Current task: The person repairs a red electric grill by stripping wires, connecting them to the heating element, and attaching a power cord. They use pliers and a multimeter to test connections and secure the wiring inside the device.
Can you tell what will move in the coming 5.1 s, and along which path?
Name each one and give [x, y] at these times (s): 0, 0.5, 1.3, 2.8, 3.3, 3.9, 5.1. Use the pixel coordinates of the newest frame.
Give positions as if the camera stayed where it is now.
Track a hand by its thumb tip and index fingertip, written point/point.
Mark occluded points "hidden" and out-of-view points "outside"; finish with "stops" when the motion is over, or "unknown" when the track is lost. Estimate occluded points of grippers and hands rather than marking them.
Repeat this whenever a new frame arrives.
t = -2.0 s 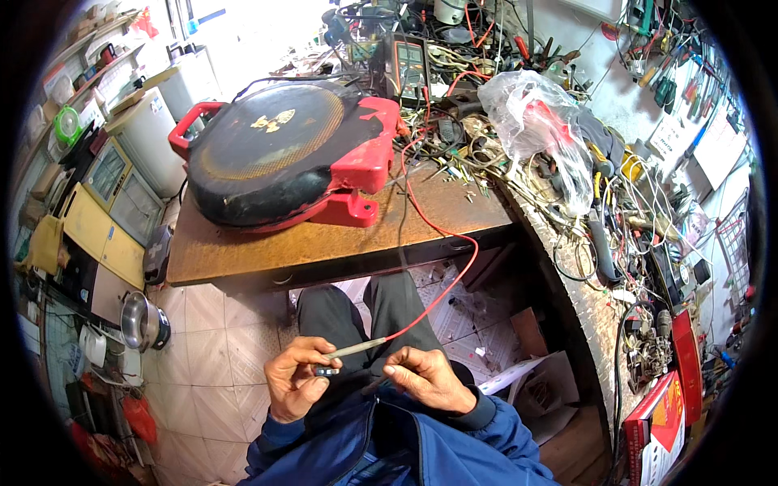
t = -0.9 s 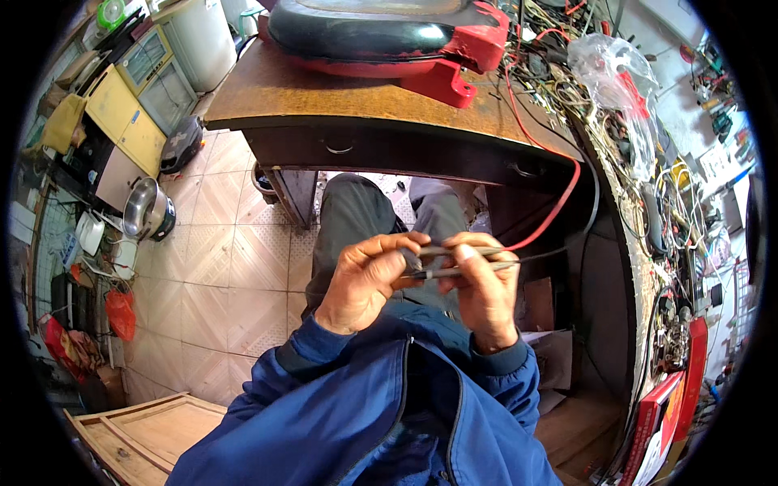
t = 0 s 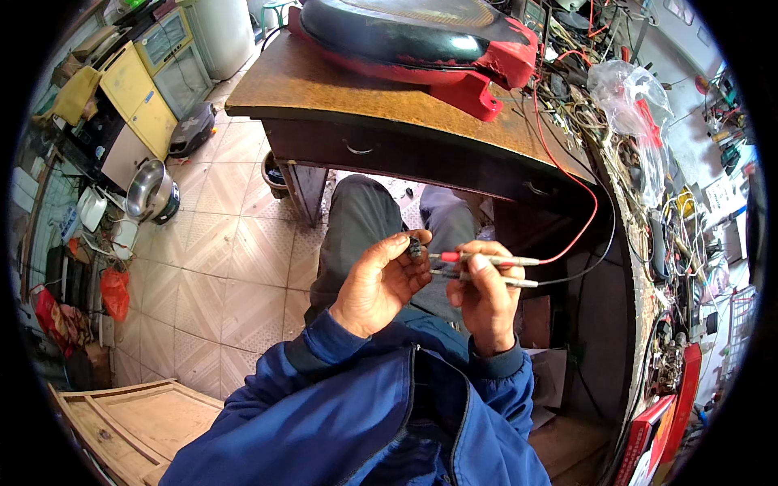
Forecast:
small black round rocker switch: [413, 248] [419, 258] [434, 256] [428, 269] stops
left hand: [398, 238]/[424, 236] [407, 244]/[426, 244] [429, 266]/[425, 242] [420, 268]/[431, 261] [421, 278]/[434, 258] [422, 277]/[433, 258] [423, 269]/[431, 256]
right hand: [470, 258]/[455, 248] [474, 253]/[458, 246] [493, 254]/[474, 252] [469, 265]/[456, 261] stops

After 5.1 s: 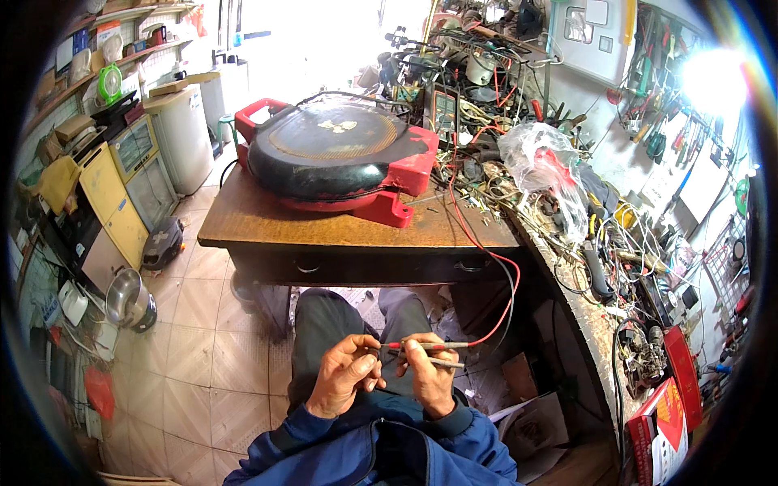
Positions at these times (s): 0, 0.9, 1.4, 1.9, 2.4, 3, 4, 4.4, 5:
red and black electric grill: [333, 152] [333, 152] [334, 157] [330, 157] [317, 178] [316, 190] [311, 199] [318, 186] [326, 167]
small black round rocker switch: [374, 354] [301, 329] [234, 222] hidden hidden hidden hidden hidden [219, 210]
left hand: [369, 356]/[375, 345] [321, 327]/[313, 319] [245, 226]/[242, 214] [219, 125]/[223, 126] [241, 108]/[251, 121] [244, 131]/[249, 136] [212, 166]/[218, 157] [218, 185]/[211, 176] [246, 197]/[230, 199]
right hand: [410, 342]/[402, 342] [585, 180]/[593, 161] [439, 210]/[439, 212] [441, 214]/[438, 215] [389, 243]/[409, 220] [395, 235]/[407, 227] [418, 219]/[419, 205] [417, 183]/[416, 170] [421, 145]/[423, 138]

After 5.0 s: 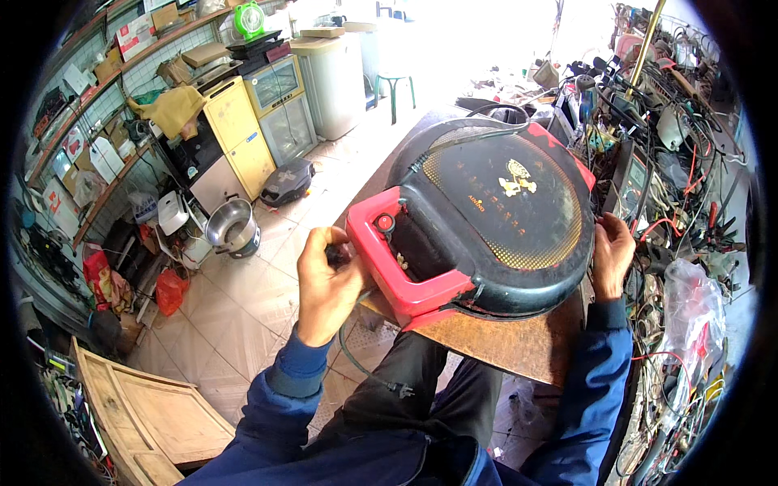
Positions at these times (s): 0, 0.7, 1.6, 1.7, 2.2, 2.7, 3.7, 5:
red and black electric grill: [486, 219] [492, 219] [482, 215] [481, 215] [532, 240] [544, 257] [540, 249] [540, 249]
small black round rocker switch: [334, 255] hidden hidden hidden hidden hidden [434, 329] hidden
wired switch with red button: [384, 224] [384, 224] [384, 224] [384, 224] [384, 224] [411, 256] [467, 321] [460, 314]
left hand: [373, 251]/[353, 242] [400, 229]/[378, 228] [382, 271]/[360, 216] [384, 279]/[371, 223] [466, 346]/[436, 313] [504, 341]/[499, 321] [478, 335]/[473, 310] [470, 332]/[475, 306]
right hand: [598, 226]/[603, 215] [403, 301]/[404, 256] [432, 286]/[428, 235] [433, 282]/[433, 233] [577, 334]/[590, 303] [575, 357]/[594, 332] [563, 376]/[607, 353] [515, 370]/[522, 354]

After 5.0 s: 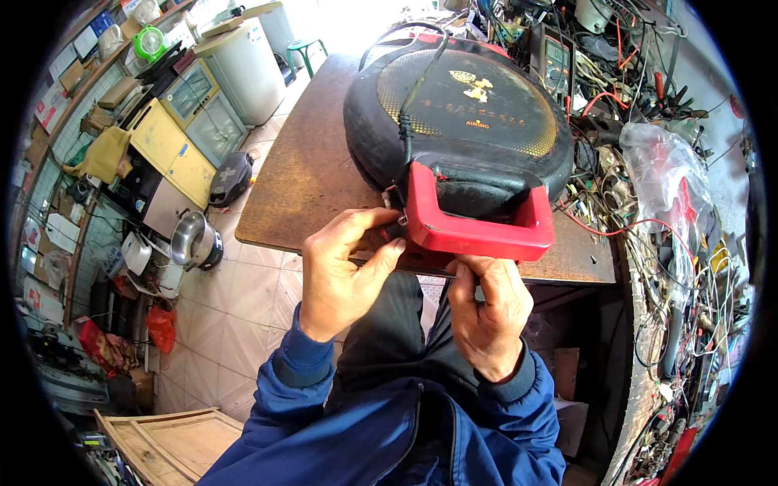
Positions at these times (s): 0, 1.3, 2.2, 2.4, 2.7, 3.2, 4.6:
wired switch with red button: [394, 230] [376, 213] [375, 213] [373, 213] [375, 210] [369, 207] [380, 205]
left hand: [400, 241]/[396, 212] [383, 231]/[380, 201] [396, 230]/[379, 195] [387, 225]/[376, 198] [389, 225]/[381, 198] [390, 224]/[380, 195] [354, 83]/[356, 83]
right hand: [464, 269]/[461, 246] [412, 236]/[404, 215] [413, 234]/[408, 218] [408, 235]/[406, 212] [413, 229]/[404, 200] [401, 237]/[395, 211] [571, 128]/[559, 142]

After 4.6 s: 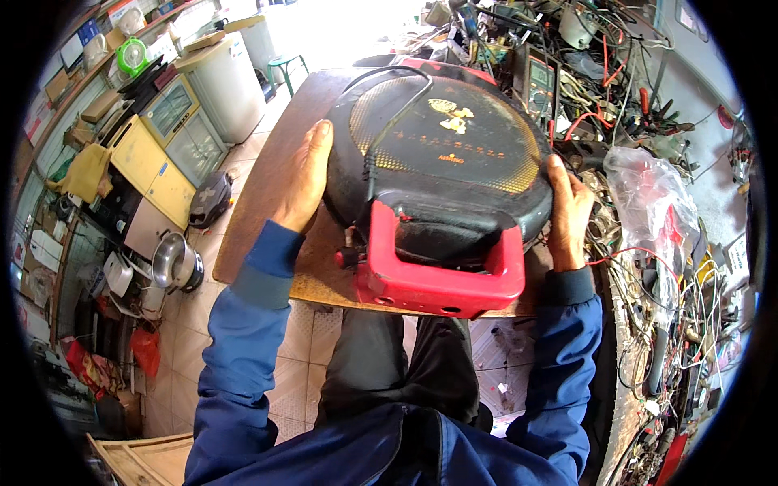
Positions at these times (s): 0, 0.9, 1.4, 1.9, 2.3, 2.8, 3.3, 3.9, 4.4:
red and black electric grill: [438, 176] [445, 171] [438, 177] [437, 191] [436, 188] [442, 197] [460, 202] [454, 194] [454, 197]
wired switch with red button: [346, 258] [346, 258] [346, 258] [346, 258] [351, 239] [361, 272] [360, 262] stops
left hand: [326, 119]/[330, 114] [342, 131]/[327, 121] [341, 131]/[338, 120] [381, 265]/[357, 221] [349, 239]/[346, 217] [359, 285]/[366, 254] [364, 274]/[370, 240] [364, 274]/[360, 236] [361, 275]/[356, 238]
right hand: [554, 157]/[541, 169] [563, 146]/[548, 156] [465, 304]/[496, 265] [499, 208]/[551, 150] [508, 161]/[565, 113] [500, 142]/[568, 113] [547, 173]/[565, 150] [504, 174]/[572, 141] [489, 194]/[568, 154]

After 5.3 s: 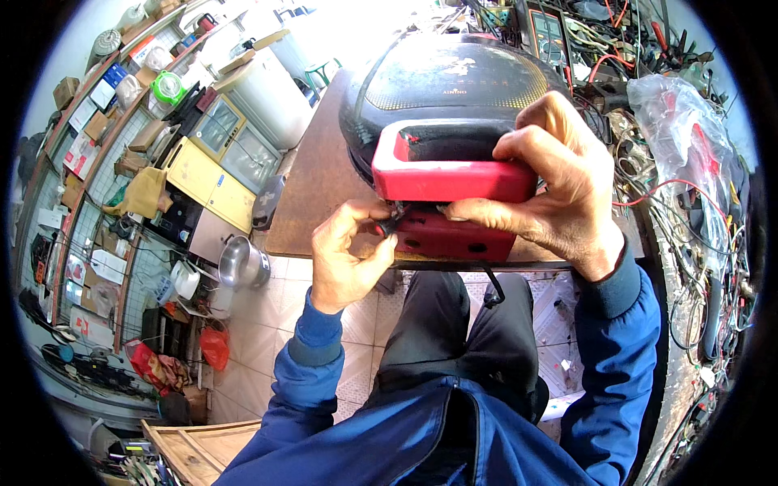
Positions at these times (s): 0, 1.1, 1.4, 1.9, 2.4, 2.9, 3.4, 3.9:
small black round rocker switch: hidden [420, 288] [416, 284] [418, 290] [418, 284] [419, 282] [421, 252] [422, 247]
wired switch with red button: [384, 227] [380, 211] stops
left hand: [389, 235]/[383, 209] [420, 301]/[413, 277] [418, 296]/[409, 268] [414, 297]/[415, 269] [410, 292]/[411, 270] [414, 293]/[414, 269] [412, 265]/[407, 249] [413, 256]/[407, 242]
right hand: [466, 215]/[508, 156] [410, 306]/[424, 270] [425, 295]/[414, 285] [425, 297]/[418, 292] [427, 295]/[422, 290] [429, 291]/[422, 287] [427, 269]/[432, 256] [427, 259]/[434, 254]

